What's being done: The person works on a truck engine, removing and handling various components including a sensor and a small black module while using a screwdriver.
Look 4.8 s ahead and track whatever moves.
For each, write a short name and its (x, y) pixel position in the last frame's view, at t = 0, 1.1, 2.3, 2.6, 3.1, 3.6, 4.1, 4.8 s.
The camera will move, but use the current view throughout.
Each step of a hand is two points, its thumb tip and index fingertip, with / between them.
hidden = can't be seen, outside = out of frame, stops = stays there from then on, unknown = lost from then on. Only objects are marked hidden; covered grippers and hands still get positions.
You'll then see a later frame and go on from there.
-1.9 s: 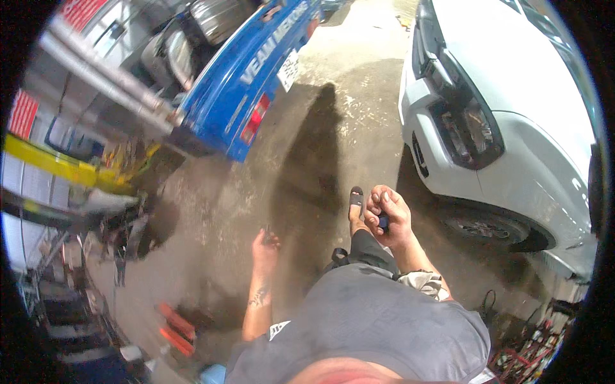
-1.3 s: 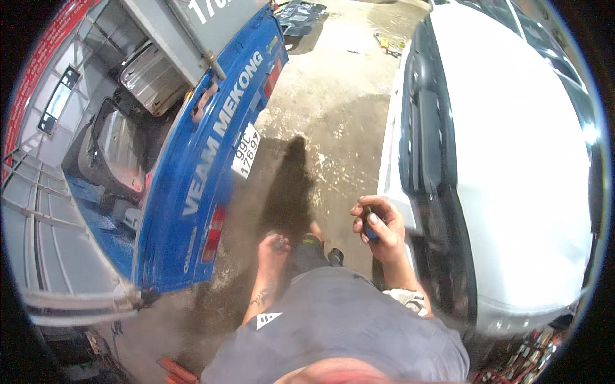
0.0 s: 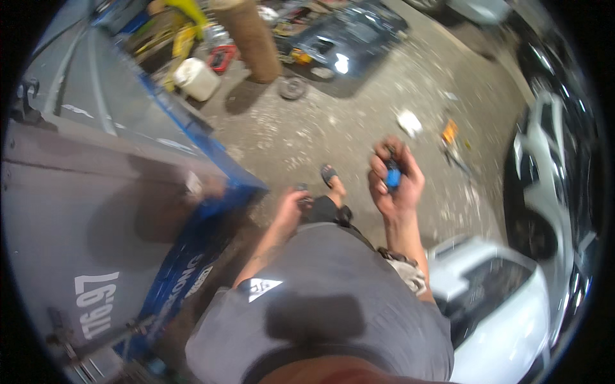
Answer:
black sensor with blue label: (392, 175) outside (140, 17) (131, 8) (135, 5) (127, 9) (121, 13) (110, 25)
small black module: (304, 195) (217, 93) hidden hidden hidden hidden (121, 38) (113, 45)
dirty patterned rag: (406, 272) outside (154, 1) outside outside outside (127, 3) (116, 11)
left hand: (304, 193)/(303, 191) (212, 87)/(209, 90) (154, 44)/(155, 49) (140, 33)/(139, 36) (130, 35)/(132, 37) (121, 33)/(122, 34) (120, 34)/(121, 36) (113, 43)/(114, 43)
right hand: (409, 146)/(389, 140) outside (137, 16)/(136, 18) (129, 10)/(128, 12) (133, 5)/(133, 7) (127, 8)/(126, 10) (121, 13)/(119, 15) (108, 26)/(108, 28)

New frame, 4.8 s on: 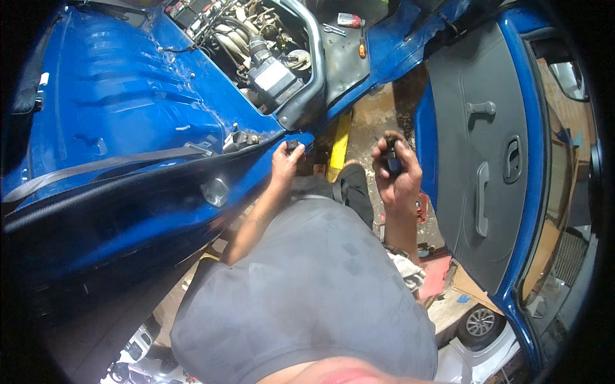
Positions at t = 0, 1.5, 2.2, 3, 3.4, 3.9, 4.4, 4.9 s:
black sensor with blue label: (391, 160) (384, 40) (379, 34) (412, 45) (422, 17) (408, 23) (395, 29) (382, 34)
small black module: (292, 147) (280, 119) (316, 16) (351, 35) stops
dirty patterned rag: (407, 272) (469, 119) (399, 77) (381, 70) (376, 68) (392, 28) (382, 24) (361, 9)
left hand: (303, 146)/(301, 148) (282, 109)/(281, 112) (323, 18)/(319, 14) (377, 68)/(383, 83) (383, 68)/(385, 77) (393, 4)/(394, 4) (364, 17)/(361, 16) (370, 31)/(364, 29)
right hand: (400, 146)/(390, 134) (389, 51)/(381, 26) (376, 37)/(383, 28) (412, 45)/(417, 41) (422, 19)/(426, 12) (407, 57)/(404, 54) (395, 7)/(395, 6) (372, 33)/(385, 31)

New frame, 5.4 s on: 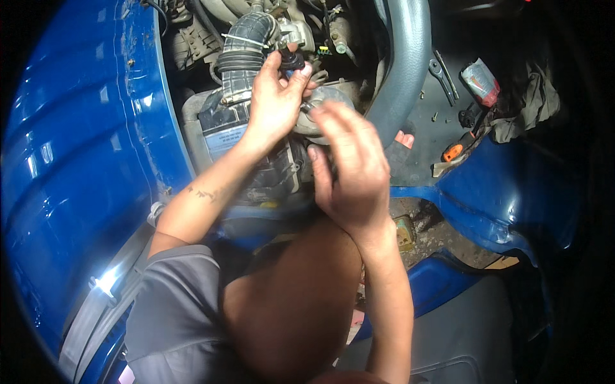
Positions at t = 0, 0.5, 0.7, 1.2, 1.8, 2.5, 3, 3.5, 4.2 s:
black sensor with blue label: (291, 62) (305, 61) (303, 62) (305, 61) (299, 57) (300, 55) (303, 56) (307, 56) (315, 56)
left hand: (317, 68)/(303, 51) (317, 63)/(313, 59) (306, 58)/(310, 57) (295, 59)/(298, 56) (306, 59)/(311, 63) (311, 62)/(310, 60) (317, 59)/(316, 55) (309, 58)/(315, 57) (311, 56)/(318, 54)
right hand: (326, 146)/(328, 112) (318, 151)/(309, 135) (320, 152)/(310, 136) (310, 112)/(308, 93) (314, 92)/(322, 72) (315, 95)/(323, 81) (323, 92)/(332, 75) (327, 98)/(332, 72) (332, 98)/(339, 68)

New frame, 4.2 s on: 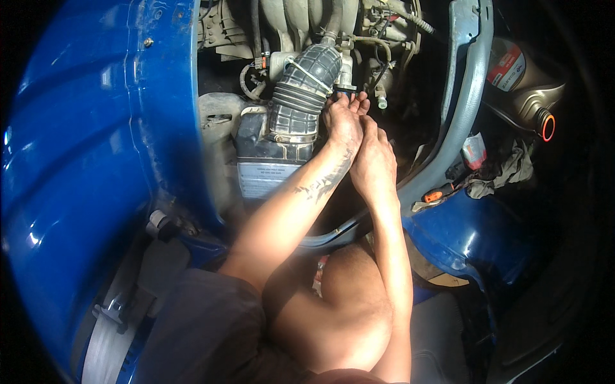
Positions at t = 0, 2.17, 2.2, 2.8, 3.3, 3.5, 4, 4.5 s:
black sensor with blue label: (344, 93) (333, 90) (332, 88) (325, 87) (326, 88) (332, 92) (340, 93) (339, 92)
small metal screw: hidden hidden hidden (419, 172) (399, 146) (389, 133) (351, 92) (348, 94)
left hand: (341, 93)/(346, 91) (327, 80)/(337, 80) (326, 79)/(336, 80) (322, 78)/(327, 78) (321, 81)/(326, 80) (332, 84)/(335, 80) (336, 91)/(349, 92) (333, 89)/(345, 88)
right hand: (357, 145)/(369, 118) (437, 178)/(438, 178) (431, 177)/(433, 177) (432, 169)/(430, 171) (431, 168)/(428, 171) (443, 176)/(438, 177) (358, 96)/(359, 99) (347, 97)/(353, 96)

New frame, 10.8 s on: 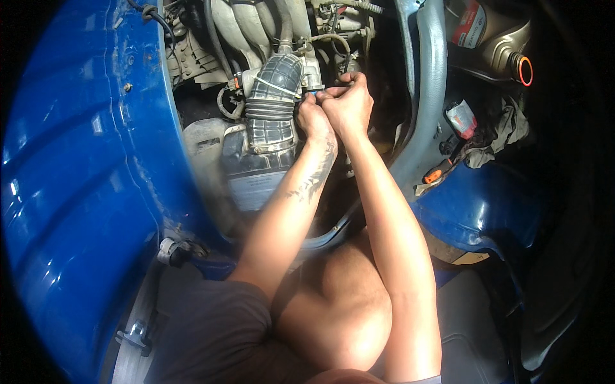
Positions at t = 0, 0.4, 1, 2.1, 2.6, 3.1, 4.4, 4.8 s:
left hand: (306, 93)/(319, 90) (307, 91)/(321, 91) (304, 94)/(317, 93) (312, 91)/(324, 89) (306, 86)/(304, 85) (323, 105)/(324, 101) (339, 110)/(345, 108) (334, 91)/(334, 82)
right hand: (326, 94)/(345, 81) (326, 93)/(346, 81) (321, 92)/(343, 79) (336, 91)/(352, 80) (430, 160)/(432, 160) (413, 134)/(416, 131) (367, 133)/(362, 122) (402, 92)/(434, 62)

